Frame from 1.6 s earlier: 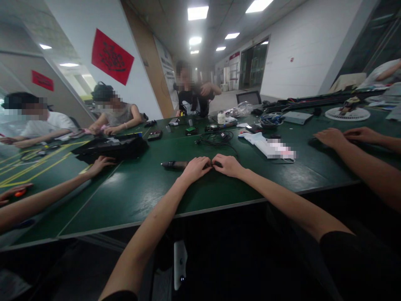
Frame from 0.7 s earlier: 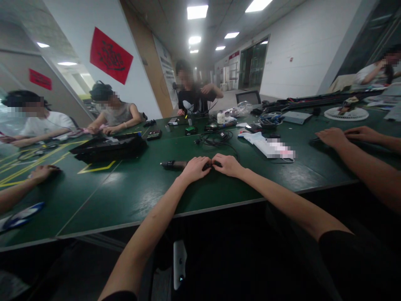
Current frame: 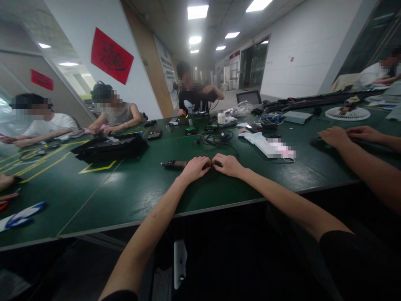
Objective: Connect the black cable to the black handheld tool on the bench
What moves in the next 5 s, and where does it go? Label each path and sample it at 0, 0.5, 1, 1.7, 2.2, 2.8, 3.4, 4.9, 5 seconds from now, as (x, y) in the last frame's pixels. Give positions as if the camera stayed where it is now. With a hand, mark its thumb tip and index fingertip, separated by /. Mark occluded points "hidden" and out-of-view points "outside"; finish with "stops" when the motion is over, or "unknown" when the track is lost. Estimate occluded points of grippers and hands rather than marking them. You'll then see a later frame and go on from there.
black handheld electric screwdriver: (183, 164) (183, 165) (167, 167) (133, 179) (185, 162) (179, 160) (178, 162) (181, 166) (181, 166)
left hand: (209, 168)/(210, 166) (212, 167)/(210, 163) (195, 160)/(193, 161) (166, 160)/(163, 161) (207, 169)/(210, 168) (204, 165)/(202, 159) (204, 164)/(201, 160) (209, 167)/(209, 164) (209, 167)/(209, 164)

